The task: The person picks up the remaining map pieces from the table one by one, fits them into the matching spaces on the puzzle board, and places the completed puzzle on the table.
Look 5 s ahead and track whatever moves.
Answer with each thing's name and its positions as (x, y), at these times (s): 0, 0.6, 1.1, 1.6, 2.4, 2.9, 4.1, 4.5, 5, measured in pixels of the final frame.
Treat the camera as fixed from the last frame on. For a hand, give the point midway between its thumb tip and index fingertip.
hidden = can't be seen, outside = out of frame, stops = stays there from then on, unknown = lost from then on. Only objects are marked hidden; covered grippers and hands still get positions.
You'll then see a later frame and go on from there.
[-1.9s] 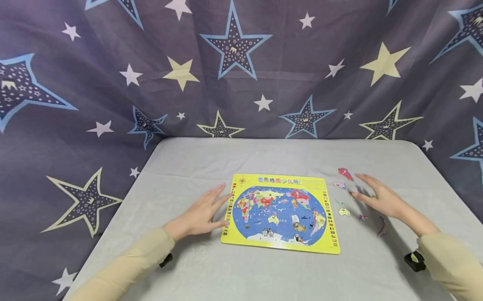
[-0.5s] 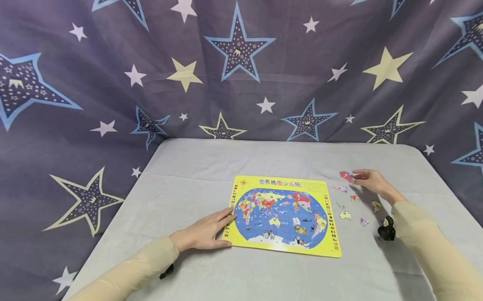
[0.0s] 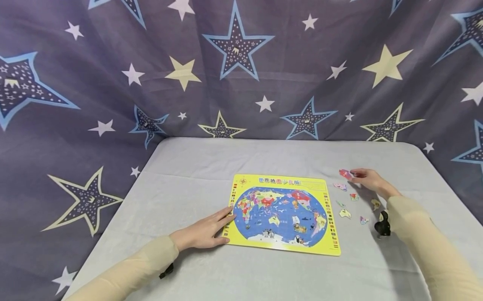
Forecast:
large red-pink map piece: (346, 175) (346, 174) (345, 174) (348, 171) (352, 168) (338, 174) (310, 189) (305, 193) (302, 194)
right hand: (344, 174) (343, 175) (344, 175) (348, 173) (351, 169) (338, 175) (311, 188) (306, 191) (304, 193)

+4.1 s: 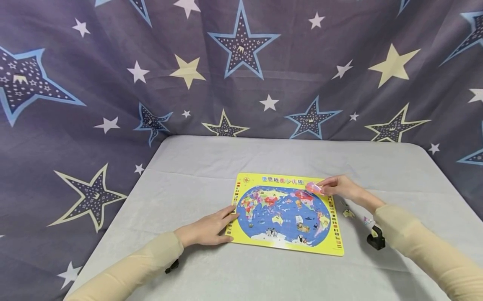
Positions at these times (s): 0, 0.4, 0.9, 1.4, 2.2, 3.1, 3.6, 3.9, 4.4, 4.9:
large red-pink map piece: (314, 189) (308, 193) (306, 194) (305, 194) stops
right hand: (315, 188) (310, 191) (308, 192) (306, 192) (305, 193) (302, 194) stops

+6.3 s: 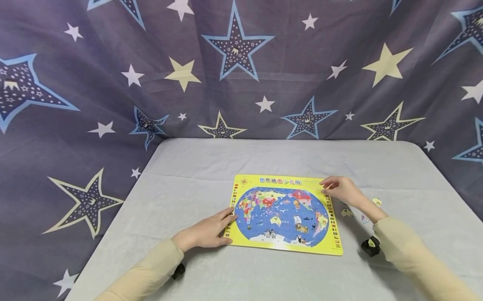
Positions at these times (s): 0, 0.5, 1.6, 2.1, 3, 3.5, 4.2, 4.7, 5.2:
pale pink map piece: (342, 185) (342, 185) (342, 185) (342, 186) (341, 185) (341, 185) (339, 186) (333, 189) (323, 194)
right hand: (316, 187) (332, 185) (338, 185) (337, 185) (339, 187) (340, 184) (338, 184) (330, 188) (321, 192)

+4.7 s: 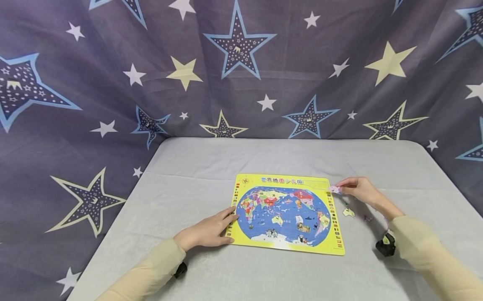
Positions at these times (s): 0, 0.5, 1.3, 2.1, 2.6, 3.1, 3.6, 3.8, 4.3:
pale pink map piece: (335, 189) (325, 194) (312, 199) (308, 201) stops
right hand: (332, 187) (323, 192) (310, 197) (307, 197) (306, 199) stops

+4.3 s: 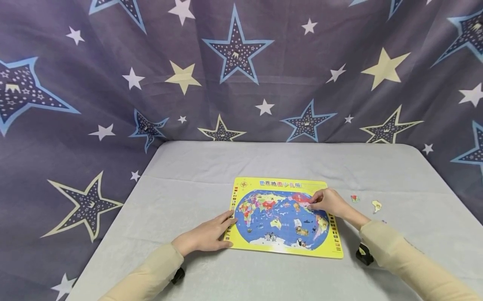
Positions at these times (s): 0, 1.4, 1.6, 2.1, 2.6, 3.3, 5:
right hand: (303, 205) (304, 206) (304, 206) (305, 204) (320, 198) (339, 200) (336, 205)

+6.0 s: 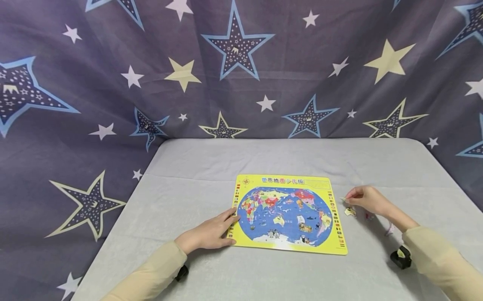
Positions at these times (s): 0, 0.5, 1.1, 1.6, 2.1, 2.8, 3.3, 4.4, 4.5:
small thin green map piece: (345, 201) (332, 201) (318, 205) (314, 206) stops
right hand: (340, 200) (327, 201) (316, 204) (312, 205) (309, 206) (308, 207) (318, 200) (345, 191) (346, 191)

